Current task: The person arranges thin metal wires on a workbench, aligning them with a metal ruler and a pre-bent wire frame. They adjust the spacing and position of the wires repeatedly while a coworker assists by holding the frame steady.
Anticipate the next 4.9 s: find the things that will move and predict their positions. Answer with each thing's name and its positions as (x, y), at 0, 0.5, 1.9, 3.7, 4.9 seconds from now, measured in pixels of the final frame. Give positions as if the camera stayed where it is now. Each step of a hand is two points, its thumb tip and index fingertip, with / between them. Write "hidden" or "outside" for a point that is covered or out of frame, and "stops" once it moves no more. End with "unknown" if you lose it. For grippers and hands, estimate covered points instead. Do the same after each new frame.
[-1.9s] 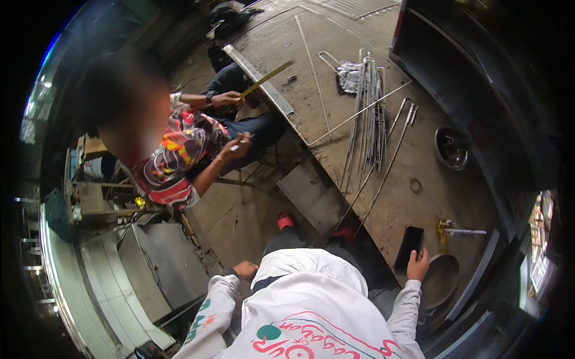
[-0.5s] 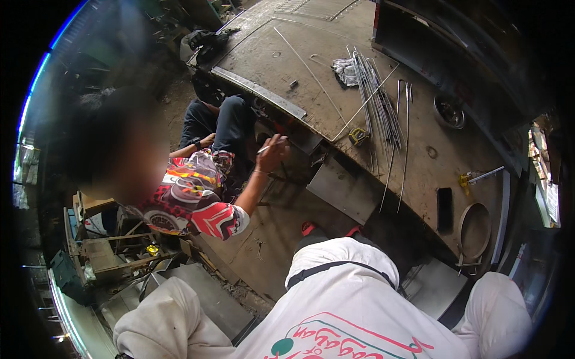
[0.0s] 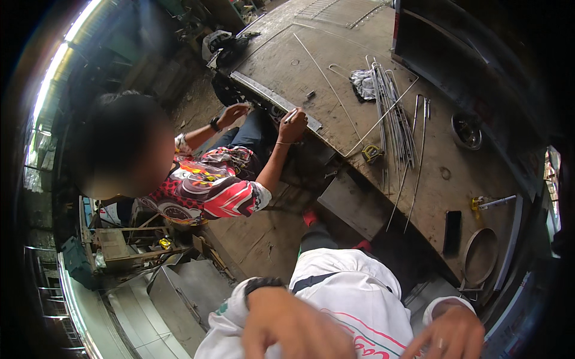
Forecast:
left hand: outside (330, 209)/(333, 207) (274, 134)/(259, 116) (282, 190)/(283, 192) (341, 165)/(335, 162)
right hand: outside (366, 229)/(370, 226) (349, 256)/(349, 256) (356, 236)/(355, 238) (362, 276)/(363, 276)

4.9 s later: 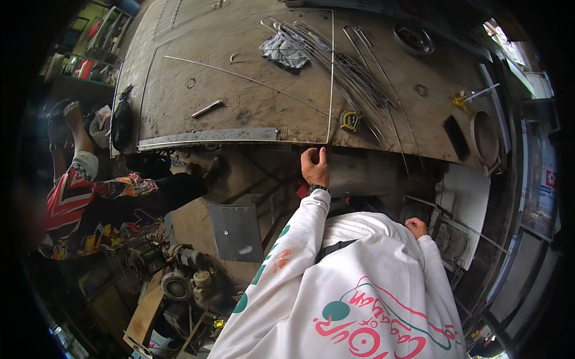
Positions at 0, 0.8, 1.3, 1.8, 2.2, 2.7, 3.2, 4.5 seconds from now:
left hand: (323, 148)/(315, 149) (326, 145)/(319, 145) (325, 144)/(319, 144) (313, 168)/(303, 163) (314, 170)/(309, 168) (327, 148)/(317, 148) (327, 138)/(320, 139) (313, 202)/(310, 200)
right hand: (405, 222)/(405, 221) (411, 227)/(411, 226) (410, 228)/(411, 226) (390, 199)/(390, 200) (381, 183)/(384, 186) (407, 217)/(408, 217) (414, 219)/(412, 218) (387, 190)/(387, 191)

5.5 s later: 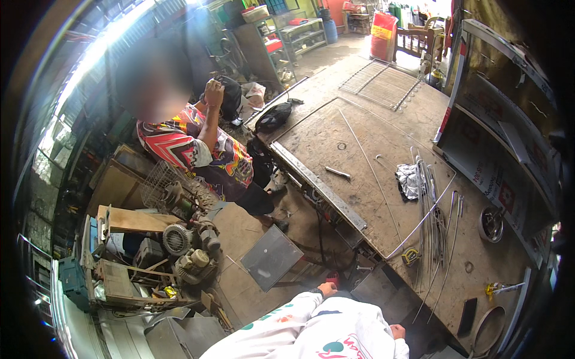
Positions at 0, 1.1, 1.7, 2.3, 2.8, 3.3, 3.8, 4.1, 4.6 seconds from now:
left hand: (338, 291)/(336, 288) (339, 290)/(338, 287) (339, 288)/(337, 284) (338, 290)/(335, 287) (336, 287)/(334, 284) (327, 278)/(326, 276) (321, 244)/(323, 249) (324, 214)/(330, 215) (367, 206)/(373, 205)
right hand: (390, 326)/(390, 326) (388, 326)/(389, 326) (389, 325)/(389, 325) (388, 329)/(387, 330) (386, 329)/(386, 329) (378, 322)/(380, 323) (432, 301)/(434, 301) (449, 293)/(454, 296) (441, 290)/(450, 293)

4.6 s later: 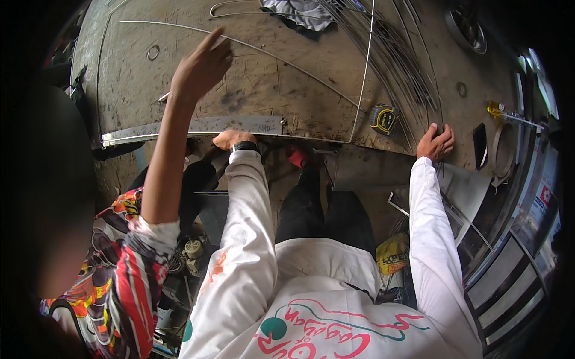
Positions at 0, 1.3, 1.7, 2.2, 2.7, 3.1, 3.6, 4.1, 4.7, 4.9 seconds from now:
bundle of bent metal wires: (391, 49) (391, 49) (391, 49) (391, 49) (391, 49) (391, 49) (391, 49) (391, 49) (391, 49) (354, 6)
left hand: (256, 87)/(263, 78) (247, 109)/(245, 111) (236, 125)/(232, 132) (231, 123)/(232, 127) (217, 136)/(235, 122) (216, 136)/(229, 124) (217, 138)/(224, 127) (220, 123)/(226, 122) (218, 134)/(226, 126) (222, 135)/(228, 129)
right hand: (433, 124)/(446, 124) (436, 116)/(450, 118) (393, 136)/(409, 125) (341, 164)/(346, 141) (413, 129)/(422, 120) (411, 131)/(420, 120) (407, 132)/(419, 120) (403, 134)/(418, 121) (375, 20)/(373, 15) outside

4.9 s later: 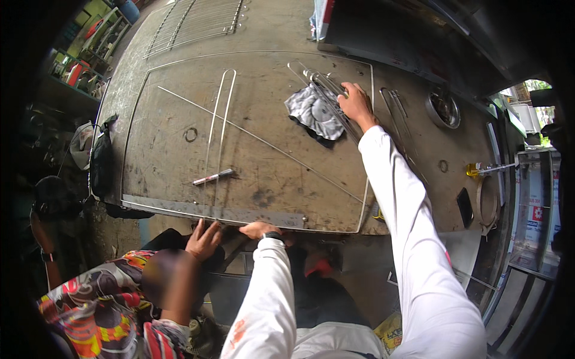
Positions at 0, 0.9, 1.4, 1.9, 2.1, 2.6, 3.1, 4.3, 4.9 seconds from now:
bundle of bent metal wires: (346, 112) (292, 64) outside (259, 71) (263, 82) (253, 84) (253, 84) (257, 92) (285, 65)
U-shaped metal wire: hidden hidden hidden hidden hidden (296, 7) (343, 65) (181, 214) (170, 192)
left hand: (231, 230)/(235, 224) (187, 252)/(190, 247) (250, 236)/(254, 232) (253, 239)/(252, 237) (250, 243)/(253, 240) (251, 238)/(253, 235) (242, 246)/(250, 243) (207, 288)/(211, 283) (188, 261)/(193, 258)
right hand: (325, 96)/(329, 85) (265, 23)/(268, 25) unknown

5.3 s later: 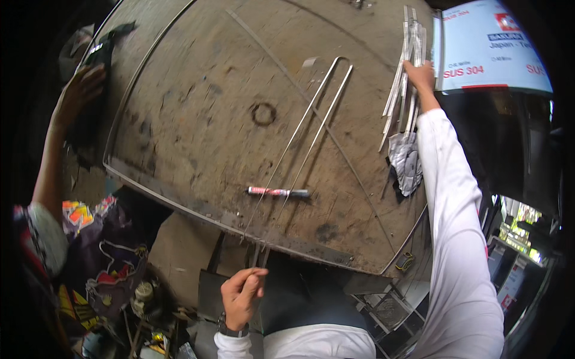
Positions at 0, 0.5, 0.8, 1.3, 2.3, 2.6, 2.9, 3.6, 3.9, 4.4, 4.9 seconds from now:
bundle of bent metal wires: (406, 81) (405, 102) stops
U-shaped metal wire: (283, 171) (333, 193) (324, 189) (315, 196) (331, 184) (330, 185) (324, 181) stops
U-shaped metal wire: (304, 142) (304, 142) (304, 142) (304, 142) (282, 151) (280, 146) (284, 151) stops
left hand: (255, 274)/(265, 269) (318, 216)/(327, 219) (285, 249)/(274, 237) (284, 259)/(265, 250) (264, 242)/(241, 231) (264, 240)/(242, 229) stops
right hand: (402, 61)/(424, 60) (346, 205)/(313, 191) (341, 188)/(315, 183) (332, 176)/(312, 176) (352, 174)/(327, 172) (348, 174)/(324, 172) (346, 172)/(318, 170) (339, 169)/(314, 169) (337, 168)/(317, 168) stops

